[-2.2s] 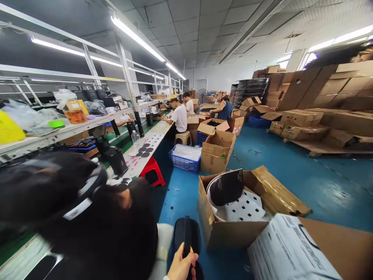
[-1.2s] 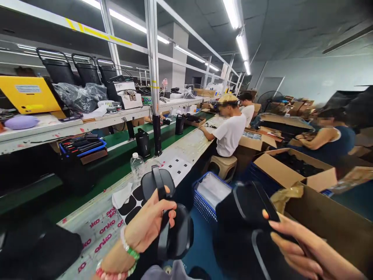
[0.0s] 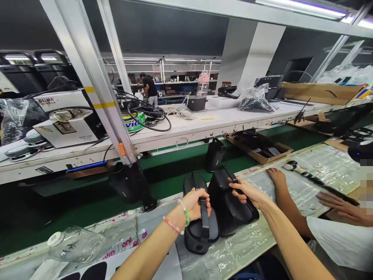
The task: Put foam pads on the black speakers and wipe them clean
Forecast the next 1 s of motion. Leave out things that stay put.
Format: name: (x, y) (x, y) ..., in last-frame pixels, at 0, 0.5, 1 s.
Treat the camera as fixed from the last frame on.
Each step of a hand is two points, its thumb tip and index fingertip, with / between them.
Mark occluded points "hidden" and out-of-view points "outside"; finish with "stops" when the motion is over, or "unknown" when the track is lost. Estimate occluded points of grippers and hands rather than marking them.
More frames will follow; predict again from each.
pair of black speakers with handles: (199, 214) (215, 203) (213, 208)
pair of black speakers with handles: (231, 202) (240, 196) (237, 195)
left hand: (210, 195)/(206, 191) (226, 190)/(220, 186) (226, 193)/(223, 194)

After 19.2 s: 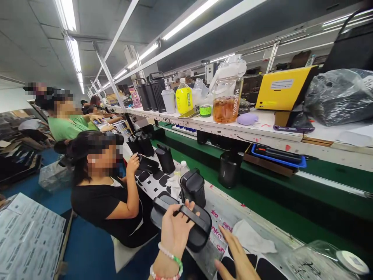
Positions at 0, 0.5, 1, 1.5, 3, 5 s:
black speaker with handle: (165, 213) (172, 202) (179, 202) (185, 209) (195, 214) (195, 214)
black speaker with handle: (195, 228) (207, 216) (212, 207) (216, 206) (224, 204) (224, 204)
left hand: (182, 206)/(178, 207) (186, 199)/(184, 199) (190, 198)/(185, 194) (187, 215)/(180, 205) unknown

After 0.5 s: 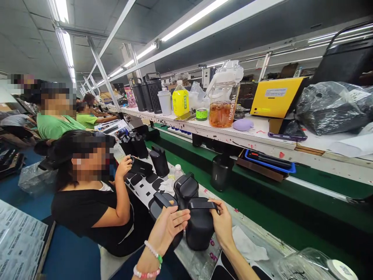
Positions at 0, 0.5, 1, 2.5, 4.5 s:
black speaker with handle: (163, 210) (171, 210) (177, 217) (188, 222) (188, 222)
black speaker with handle: (200, 224) (205, 214) (209, 213) (217, 211) (217, 211)
left hand: (178, 207)/(177, 206) (183, 205)/(178, 201) (179, 224)/(172, 212) unknown
right hand: (210, 204)/(209, 202) (215, 197)/(215, 195) (221, 197)/(220, 194) outside outside

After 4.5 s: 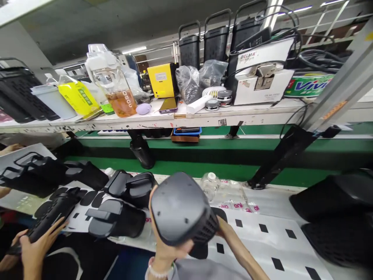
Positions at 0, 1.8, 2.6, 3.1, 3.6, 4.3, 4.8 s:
black speaker with handle: hidden (201, 220) (185, 207) (179, 205) (200, 215) (198, 211) (198, 211)
black foam pad: (220, 216) hidden (212, 224) (235, 232) (223, 211) (199, 207) (198, 208)
right hand: (220, 215)/(210, 215) (221, 215)/(220, 211) (220, 220)/(213, 220) (245, 230)/(247, 234) (234, 204)/(241, 206) (208, 199)/(214, 196) (206, 201)/(213, 199)

